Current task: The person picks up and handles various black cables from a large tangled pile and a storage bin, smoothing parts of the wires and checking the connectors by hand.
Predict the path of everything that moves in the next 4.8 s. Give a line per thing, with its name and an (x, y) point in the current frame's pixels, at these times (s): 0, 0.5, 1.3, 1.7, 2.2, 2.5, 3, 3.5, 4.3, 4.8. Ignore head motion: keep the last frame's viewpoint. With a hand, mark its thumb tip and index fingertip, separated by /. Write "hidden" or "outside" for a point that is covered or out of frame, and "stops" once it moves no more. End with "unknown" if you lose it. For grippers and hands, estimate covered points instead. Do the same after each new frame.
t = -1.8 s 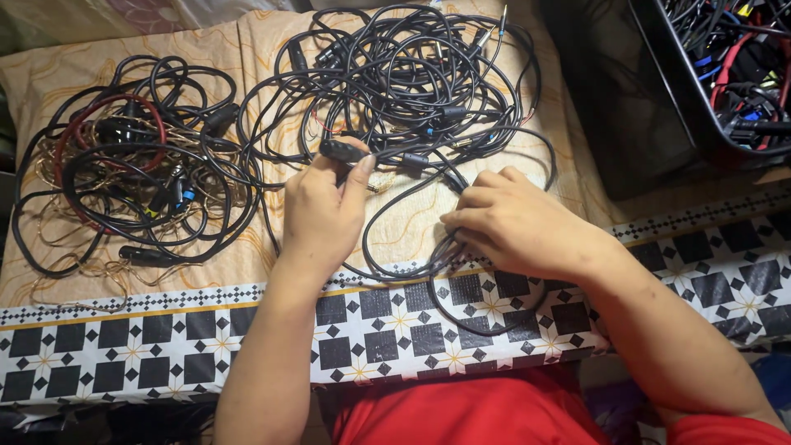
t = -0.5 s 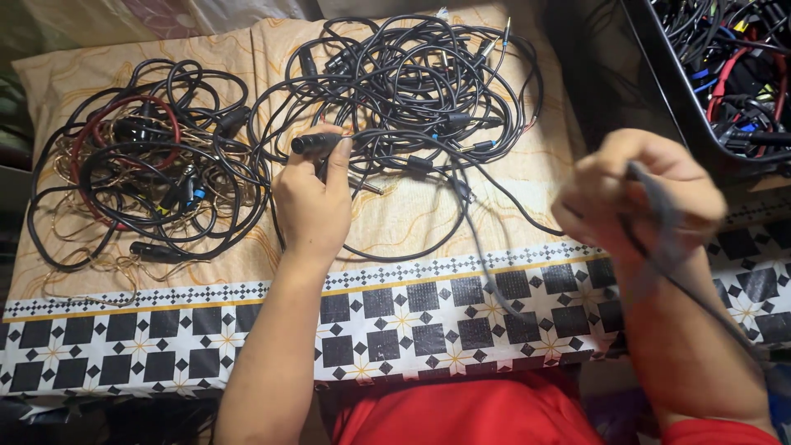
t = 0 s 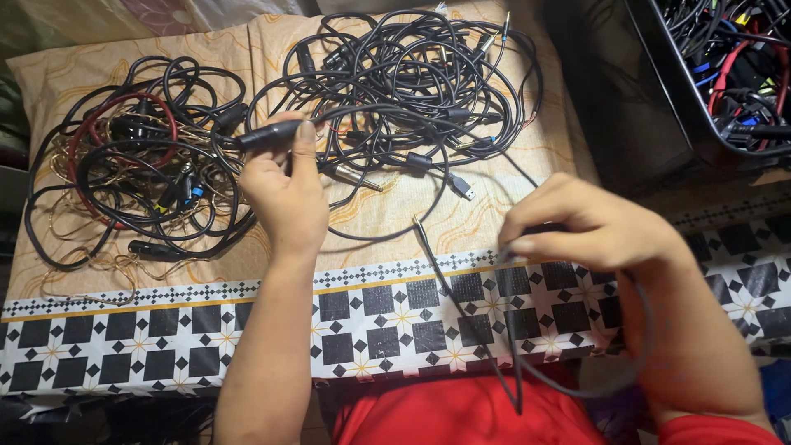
black audio cable with XLR connector: (445, 204) (443, 174) (437, 168) (428, 168) (442, 172) (473, 180) (488, 156) (478, 174) (477, 178) (465, 197)
left hand: (307, 124)/(306, 121) (300, 125)/(298, 116) (281, 129)/(281, 121) (254, 136)/(254, 120) (248, 137)/(250, 119) (306, 139)/(318, 136) (382, 165)/(388, 157) (397, 179)/(399, 161) (406, 197)/(411, 175) (390, 224)/(399, 211)
right hand: (521, 248)/(513, 258) (545, 150)/(528, 132) (486, 277)/(465, 222) (455, 283)/(450, 233) (499, 231)/(469, 205) (486, 198)/(487, 190) (490, 162)/(496, 139) (505, 178)/(495, 170) (507, 178)/(488, 171) (490, 197)/(478, 184)

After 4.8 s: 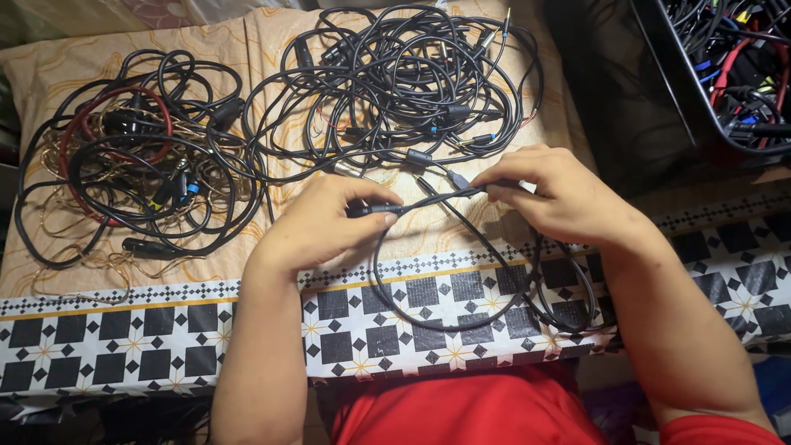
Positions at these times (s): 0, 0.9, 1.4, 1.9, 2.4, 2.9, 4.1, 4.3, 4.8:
black audio cable with XLR connector: (463, 194) (458, 210) (457, 214) (457, 220) (458, 217) (457, 206) (458, 192) stops
left hand: (387, 221)/(396, 208) (452, 232)/(450, 196) (422, 199)/(429, 226) (411, 232)/(427, 223) (452, 241)/(453, 203) (447, 217)/(449, 200) (438, 205)/(439, 189) (436, 201)/(436, 186) (435, 201)/(433, 182)
right hand: (488, 194)/(476, 181) (475, 210)/(466, 204) (476, 215)/(467, 206) (482, 220)/(470, 212) (476, 219)/(465, 210) (470, 208)/(468, 187) (475, 203)/(463, 177) (476, 201)/(471, 178) (481, 197)/(476, 175)

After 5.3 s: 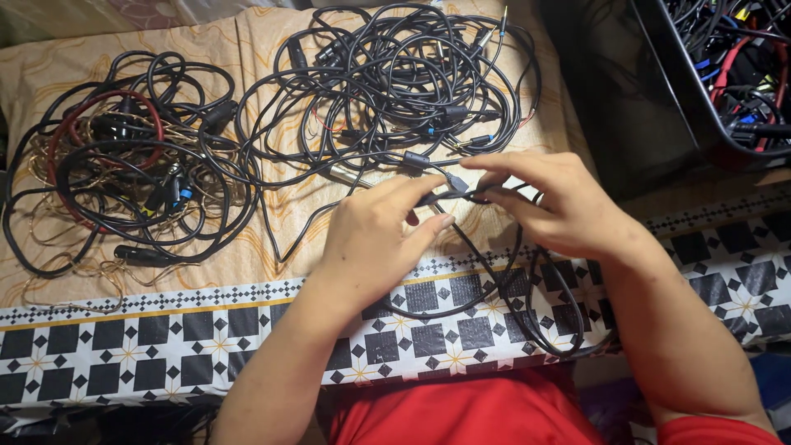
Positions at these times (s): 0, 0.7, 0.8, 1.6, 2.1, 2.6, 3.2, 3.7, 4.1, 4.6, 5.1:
black audio cable with XLR connector: (460, 195) (464, 198) (463, 195) (509, 204) (531, 212) (507, 199) (478, 190) (460, 200) (466, 208) (476, 198) (455, 198)
left hand: (447, 218)/(442, 180) (442, 211)/(446, 190) (441, 207)/(443, 185) (369, 159)/(397, 175) (350, 160)/(390, 160) (329, 162)/(366, 164) (294, 145)/(329, 142) (322, 151)/(354, 152) (328, 156)/(358, 155) (317, 152)/(346, 151) (318, 153)/(346, 151)
right hand: (493, 198)/(465, 160) (494, 206)/(481, 194) (482, 212)/(483, 191) (526, 144)/(523, 148) (537, 145)/(533, 128) (545, 133)/(550, 111) (545, 111)/(546, 112) (480, 192)/(465, 179) (485, 202)/(472, 193) (533, 139)/(513, 124) (556, 168)/(532, 197)

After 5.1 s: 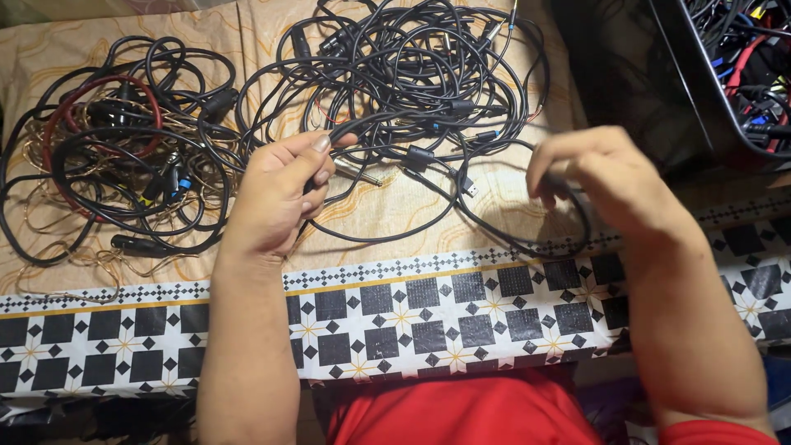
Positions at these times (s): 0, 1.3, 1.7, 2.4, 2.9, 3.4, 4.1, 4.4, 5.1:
black audio cable with XLR connector: (460, 192) (455, 197) (444, 210) (461, 216) (458, 235) (453, 229) (475, 199) (469, 199) (516, 198)
left hand: (323, 142)/(351, 142) (343, 145)/(368, 141) (354, 147)/(376, 145) (366, 146)/(387, 142) (366, 146)/(387, 142) (337, 129)/(362, 118) (318, 124)/(349, 112) (333, 132)/(365, 123) (381, 160)/(394, 160)
right hand: (565, 164)/(539, 193) (462, 275)/(409, 255) (472, 190)/(457, 157) (426, 301)/(409, 283) (444, 232)/(456, 196) (476, 251)/(442, 229) (483, 155)/(495, 123) (449, 157)/(467, 79) (527, 115)/(514, 111)

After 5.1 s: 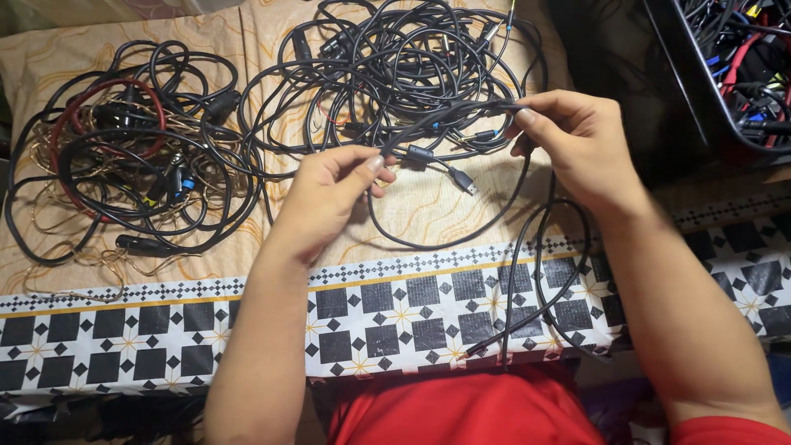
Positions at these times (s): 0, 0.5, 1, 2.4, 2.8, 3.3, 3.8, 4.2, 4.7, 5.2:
black audio cable with XLR connector: (513, 198) (512, 204) (509, 207) (463, 219) (471, 201) (491, 202) (484, 211) (477, 220) (480, 212) (469, 216)
left hand: (378, 161)/(391, 160) (393, 172)/(394, 168) (377, 190)/(382, 187) (388, 158)/(384, 148) (389, 162)/(384, 152) (392, 173)/(388, 163) (390, 179)/(387, 172) (387, 181)/(383, 173) (379, 170)/(375, 163) (368, 167)/(363, 161)
right hand: (523, 115)/(510, 111) (506, 117)/(495, 117) (490, 128)/(481, 127) (511, 197)/(510, 183) (567, 85)/(565, 87) (576, 60)/(579, 65) (540, 85)/(540, 90) (563, 81)/(569, 60) (539, 108)/(518, 87) (616, 381)/(508, 267)

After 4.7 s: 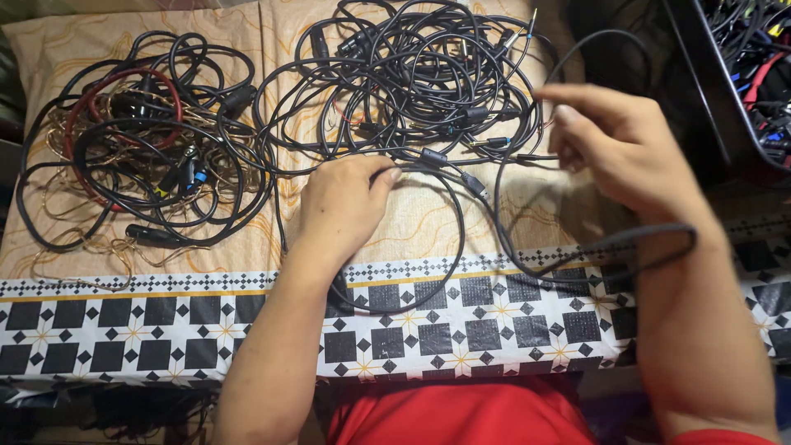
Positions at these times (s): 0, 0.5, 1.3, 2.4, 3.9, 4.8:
black audio cable with XLR connector: (494, 216) (486, 220) (478, 233) (459, 174) (456, 199) (448, 198)
left hand: (395, 171)/(391, 163) (384, 167)/(378, 161) (383, 168)/(380, 161) (387, 169)/(386, 174) (438, 224)/(440, 181) (437, 215)/(431, 178)
right hand: (559, 116)/(538, 94) (634, 389)/(526, 272) (537, 298)/(465, 282) (473, 14)/outside (474, 210)/(466, 193) (459, 211)/(454, 195)

